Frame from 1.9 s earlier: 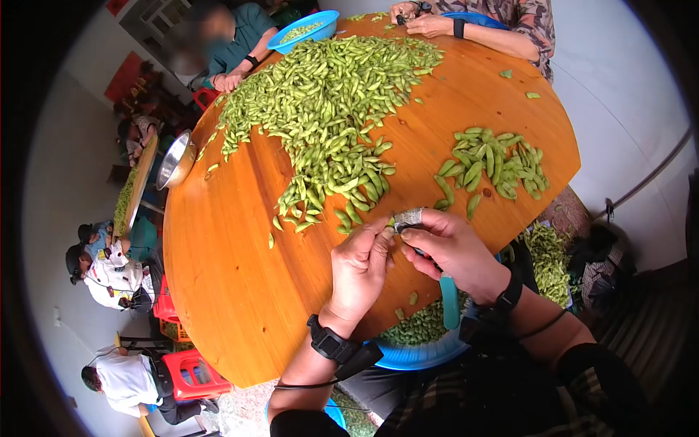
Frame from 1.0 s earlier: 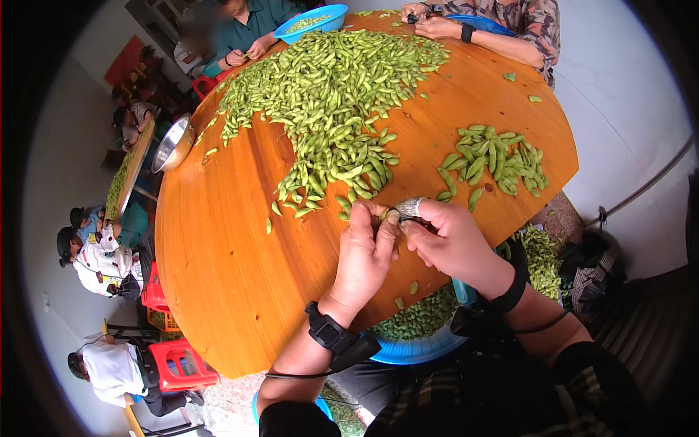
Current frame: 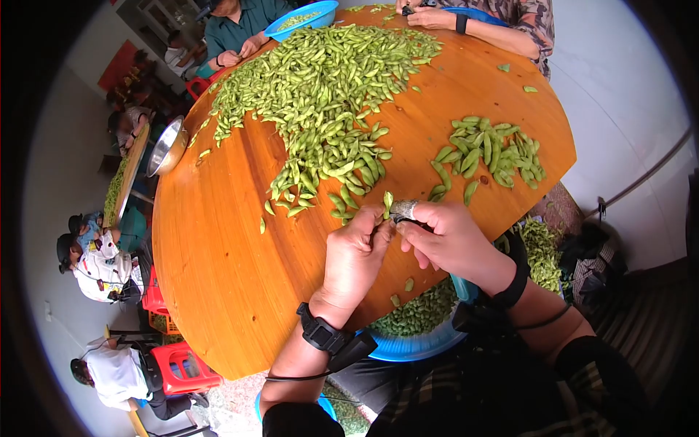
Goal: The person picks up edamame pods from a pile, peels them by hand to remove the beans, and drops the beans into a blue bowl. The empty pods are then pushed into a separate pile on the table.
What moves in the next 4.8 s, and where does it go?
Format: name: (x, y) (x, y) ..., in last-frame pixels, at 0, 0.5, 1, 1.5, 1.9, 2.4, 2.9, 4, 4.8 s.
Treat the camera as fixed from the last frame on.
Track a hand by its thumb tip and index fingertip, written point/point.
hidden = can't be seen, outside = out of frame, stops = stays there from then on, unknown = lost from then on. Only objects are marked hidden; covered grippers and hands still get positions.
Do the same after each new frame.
peeling tool with teal handle: (446, 260) (443, 259) (453, 258) (471, 243) (483, 232) (496, 220) (521, 210) (463, 244) (460, 248)
green edamame pod: (388, 204) (388, 209) (388, 208) (393, 214) (401, 226) (446, 176) hidden hidden hidden
green edamame pod: hidden hidden hidden hidden hidden (362, 221) (349, 214) (385, 207) (400, 215)
left hand: (390, 225)/(385, 212) (390, 228)/(382, 223) (383, 216)/(388, 210) (385, 221)/(379, 207) (392, 225)/(392, 219) (405, 296)/(417, 280) (367, 241)/(369, 224) (384, 213)/(385, 198) (401, 226)/(403, 200)
right hand: (404, 229)/(404, 239) (405, 230)/(404, 238) (409, 228)/(407, 231) (422, 224)/(426, 223) (423, 236)/(425, 232) (461, 191)/(462, 198) (490, 175)/(482, 175) (418, 211)/(407, 217) (421, 222)/(419, 231)

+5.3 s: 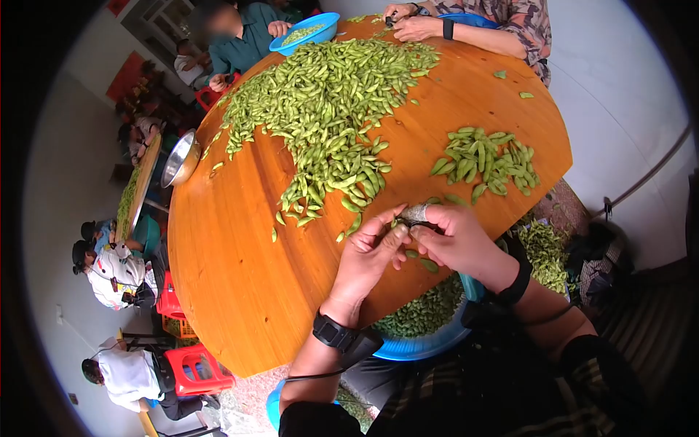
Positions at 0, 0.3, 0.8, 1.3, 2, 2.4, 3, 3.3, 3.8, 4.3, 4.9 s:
peeling tool with teal handle: (453, 258) (446, 262) (474, 239) (501, 222) (499, 229) (462, 263) (450, 258) (449, 256) (461, 255) stops
green edamame pod: (399, 223) (391, 226) (430, 195) hidden hidden hidden hidden hidden hidden hidden hidden
green edamame pod: hidden hidden (353, 226) (353, 226) (366, 212) (400, 222) (392, 220) (393, 223) stops
left hand: (393, 225)/(405, 210) (382, 225)/(394, 209) (391, 273)/(409, 258) (340, 241)/(340, 233) (364, 219)/(361, 214) (390, 218)/(393, 205) (392, 229)/(391, 201) (396, 232)/(394, 207) (399, 223)/(400, 216) (384, 227)/(391, 218) (387, 219)/(396, 212)
right hand: (414, 236)/(405, 237) (409, 238)/(396, 224) (444, 203)/(432, 193) (472, 190)/(472, 198) (468, 201)/(456, 199) (417, 232)/(422, 232) (410, 231)/(405, 237) (408, 230)/(402, 234) (419, 228)/(411, 226) (416, 236)/(411, 232) (414, 231)/(407, 228)

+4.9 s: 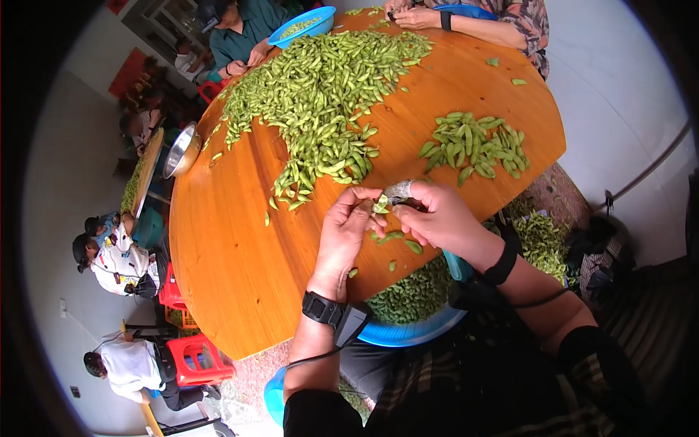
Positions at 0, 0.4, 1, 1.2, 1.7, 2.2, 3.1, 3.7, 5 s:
peeling tool with teal handle: (442, 238) (423, 232) (434, 239) (434, 235) (500, 199) (502, 201) (499, 205) (509, 194) (504, 196)
green edamame pod: (381, 204) (377, 198) (388, 201) (390, 205) (464, 169) hidden hidden hidden hidden
left hand: (370, 200)/(380, 193) (367, 202)/(367, 185) (383, 205)/(391, 209) (385, 208)/(394, 211) (398, 282)/(399, 273) (372, 233)/(367, 231) (348, 236)/(341, 227) (418, 221)/(412, 191) (405, 307)/(410, 299)
right hand: (395, 210)/(389, 208) (377, 209)/(384, 211) (389, 215)/(401, 213) (393, 217)/(405, 218) (470, 166)/(474, 167) (475, 166)/(469, 169) (475, 167)/(468, 171) (489, 155)/(477, 153) (483, 158)/(474, 161)

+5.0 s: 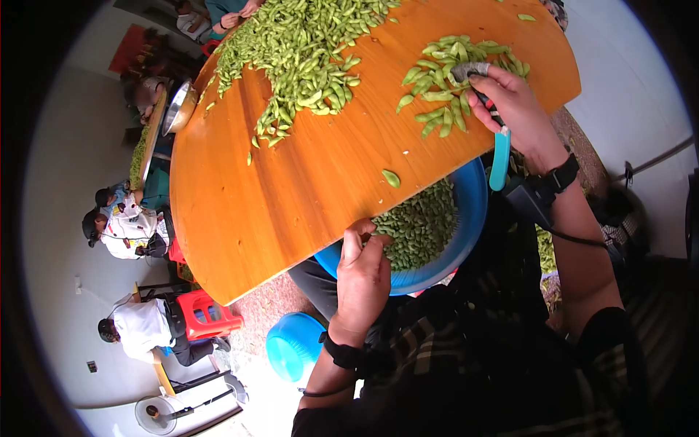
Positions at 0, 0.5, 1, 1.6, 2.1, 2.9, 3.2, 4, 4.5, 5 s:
peeling tool with teal handle: (501, 127) (501, 128) (500, 127) (571, 187) (562, 197) (422, 165) (427, 152) (415, 159) (410, 157) (409, 160)
blue bowl of shelled beans: (404, 223) (401, 227) (403, 234) (396, 243) stops
green edamame pod: hidden hidden hidden hidden (294, 99) (365, 119) (368, 118) (356, 117) (352, 115) (350, 118)
pile of empty edamame pods: (461, 79) (461, 79) (461, 79) (473, 70) (478, 73) stops
left hand: (382, 250)/(387, 241) (401, 290)/(399, 289) (396, 296)/(398, 292) (494, 118)/(438, 72) (314, 107)/(311, 101) (366, 133)/(369, 112) (368, 132)/(369, 106) (365, 132)/(363, 105) (356, 129)/(360, 107) (343, 121)/(357, 110)
right hand: (473, 80)/(463, 84) (473, 80)/(472, 89) (473, 79)/(463, 83) (564, 136)/(552, 132) (546, 143)/(537, 144) (381, 132)/(375, 140) (387, 112)/(378, 121) (371, 126)/(363, 132) (368, 121)/(358, 123) (361, 124)/(353, 126)

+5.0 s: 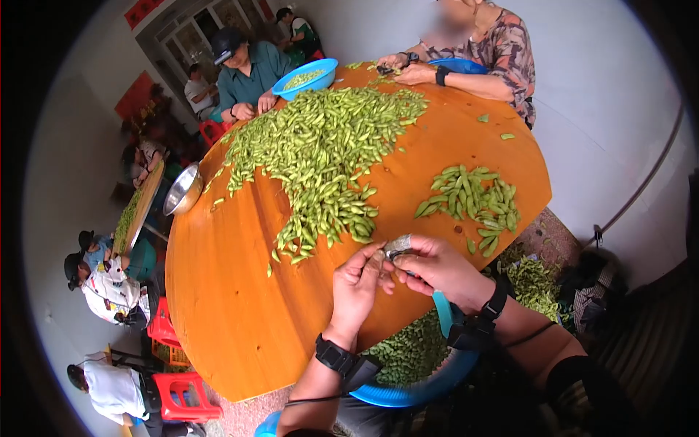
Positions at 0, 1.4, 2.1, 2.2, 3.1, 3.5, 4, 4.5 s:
peeling tool with teal handle: (435, 288) (426, 285) (434, 286) (444, 278) (487, 275) (454, 293) (443, 301) (438, 304)
green edamame pod: hidden hidden hidden hidden (402, 246) (399, 255) (395, 261) (388, 262)
left hand: (377, 255)/(386, 244) (384, 255)/(381, 249) (378, 256)/(384, 250) (376, 255)/(384, 249) (397, 255)/(396, 251) (399, 271)/(398, 257) (396, 276)/(392, 263) (390, 274)/(382, 269)
right hand: (399, 261)/(390, 262) (396, 253)/(389, 247) (408, 251)/(394, 252) (421, 238)/(407, 236) (460, 241)/(447, 233) (420, 269)/(413, 277) (410, 278)/(406, 285) (404, 279)/(399, 284)

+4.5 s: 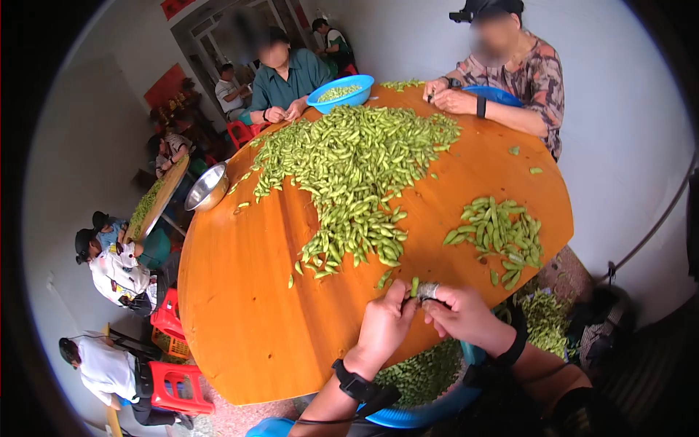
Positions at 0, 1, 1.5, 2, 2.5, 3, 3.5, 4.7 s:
peeling tool with teal handle: (459, 332) (468, 320) (466, 322) (465, 324) (463, 326) (460, 324) (464, 327) (455, 327)
left hand: (414, 300)/(408, 294) (413, 292)/(416, 291) (413, 300)/(408, 289) (409, 287)/(412, 273) (416, 298)/(414, 271) (417, 296)/(417, 272) (408, 290)/(409, 285) (400, 291)/(406, 284)
right hand: (428, 305)/(422, 310) (432, 300)/(426, 303) (426, 309)/(420, 301) (432, 303)/(428, 294) (427, 301)/(421, 305) (427, 297)/(420, 300) (430, 298)/(424, 296) (426, 297)/(420, 301)

